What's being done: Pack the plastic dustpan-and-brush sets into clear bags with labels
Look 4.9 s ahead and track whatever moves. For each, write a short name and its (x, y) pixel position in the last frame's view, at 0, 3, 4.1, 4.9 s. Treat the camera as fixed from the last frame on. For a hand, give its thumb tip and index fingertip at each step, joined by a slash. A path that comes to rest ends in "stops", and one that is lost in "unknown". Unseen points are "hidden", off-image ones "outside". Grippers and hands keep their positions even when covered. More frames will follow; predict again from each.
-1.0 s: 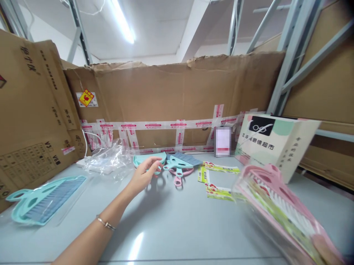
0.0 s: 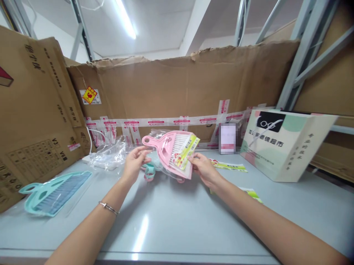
pink dustpan: (173, 156) (150, 146) (159, 188) (165, 185)
pink brush with white bristles: (170, 149) (186, 159) hidden (227, 146)
green and yellow paper label: (185, 152) (213, 176) stops
clear plastic bag: (163, 153) (113, 160) stops
green and white paper shopping bag: (285, 144) (307, 141) stops
left hand: (149, 151)/(146, 148) (137, 145)/(135, 139) (153, 156)/(156, 155) (161, 161)/(164, 157)
right hand: (185, 157)/(192, 158) (283, 155)/(349, 150) unknown

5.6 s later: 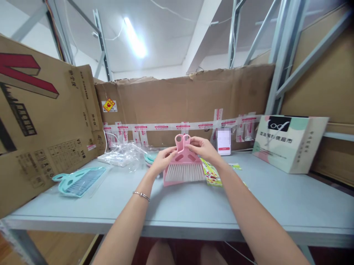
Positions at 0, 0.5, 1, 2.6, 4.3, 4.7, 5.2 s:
pink dustpan: (178, 165) (180, 164) (177, 164) (179, 169) (172, 151) (179, 160) (179, 169)
pink brush with white bristles: (184, 160) (180, 161) (177, 161) (179, 164) (172, 149) (179, 157) (182, 167)
left hand: (178, 151)/(181, 147) (177, 154)/(179, 148) (173, 154)/(176, 148) (173, 156)/(176, 150) (168, 154)/(167, 150) (178, 157)/(176, 146) (176, 152)/(177, 147)
right hand: (185, 146)/(185, 145) (180, 146)/(180, 142) (180, 148)/(183, 134) (177, 148)/(176, 153) (202, 166)/(211, 166) (177, 149)/(181, 145) (179, 157)/(182, 149)

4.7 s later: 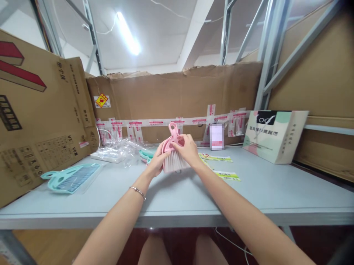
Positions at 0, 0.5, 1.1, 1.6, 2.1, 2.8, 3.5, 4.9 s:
pink dustpan: (174, 153) (174, 162) (173, 166) (175, 168) (166, 169) (168, 166) (173, 166) (165, 167)
pink brush with white bristles: (174, 151) (177, 160) (173, 161) (176, 163) (176, 160) (169, 162) (173, 161) (166, 164)
left hand: (172, 150)/(170, 140) (170, 145)/(172, 141) (165, 143)/(166, 141) (167, 144)/(167, 143) (162, 144)/(165, 140) (170, 148)/(170, 142) (172, 149)/(172, 143) (164, 143)/(168, 139)
right hand: (172, 143)/(176, 139) (174, 151)/(177, 142) (168, 153)/(167, 147) (167, 154)/(166, 150) (173, 150)/(172, 144) (170, 152)/(170, 149) (171, 146)/(172, 145) (162, 159)/(169, 158)

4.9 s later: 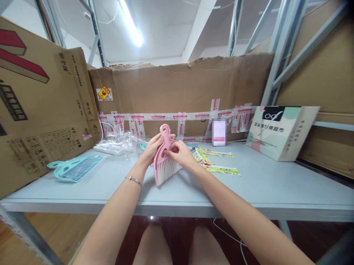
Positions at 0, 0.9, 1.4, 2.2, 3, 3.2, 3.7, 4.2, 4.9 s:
pink dustpan: (165, 160) (168, 161) (163, 160) (166, 158) (170, 158) (171, 157) (171, 158) (173, 160) (170, 147)
pink brush with white bristles: (166, 157) (168, 157) (165, 157) (167, 155) (170, 154) (171, 154) (171, 154) (173, 156) (169, 143)
left hand: (165, 136)/(169, 133) (162, 130)/(165, 134) (166, 135)/(171, 135) (168, 138)/(168, 134) (168, 137)/(168, 134) (169, 137)/(170, 133) (170, 137)/(170, 131) (171, 145)/(172, 139) (165, 142)/(165, 142)
right hand: (163, 152)/(169, 151) (164, 148)/(168, 149) (164, 149)/(170, 150) (167, 146)/(172, 151) (171, 138)/(176, 139) (171, 136)/(170, 137) (170, 135)/(169, 137) (174, 150)/(171, 146) (225, 175)/(227, 166)

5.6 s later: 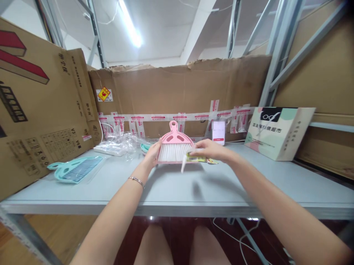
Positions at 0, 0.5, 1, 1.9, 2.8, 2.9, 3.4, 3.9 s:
pink dustpan: (175, 147) (178, 147) (177, 147) (181, 141) (187, 145) (188, 146) (180, 158) (179, 153)
pink brush with white bristles: (175, 144) (177, 143) (177, 142) (179, 137) (185, 142) (185, 142) (177, 155) (176, 148)
green and yellow paper label: (198, 157) (185, 151) (175, 156) (184, 143) (197, 142) (197, 141) (189, 149) (187, 147)
clear plastic bag: (125, 146) (125, 146) (125, 146) (125, 146) (152, 150) (155, 149) (155, 149) (169, 144)
left hand: (164, 137)/(170, 141) (166, 138)/(171, 143) (168, 139)/(172, 145) (178, 146)/(173, 138) (152, 156)/(151, 147) (153, 157)/(152, 150) (149, 143)/(150, 145) (169, 146)/(171, 148)
right hand: (191, 155)/(197, 156) (185, 153)/(190, 153) (181, 152)/(171, 149) (182, 147)/(183, 145) (192, 146)/(192, 142) (192, 147)/(192, 143) (187, 156)/(184, 151) (184, 153)/(183, 148)

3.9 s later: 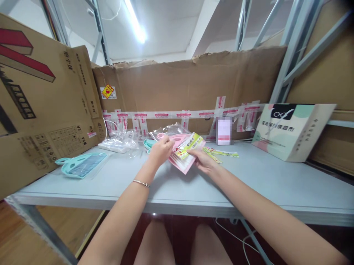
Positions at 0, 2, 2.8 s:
pink dustpan: (181, 151) (182, 146) (182, 140)
pink brush with white bristles: (179, 146) (181, 142) (182, 137)
clear plastic bag: (171, 142) (181, 142) (182, 143)

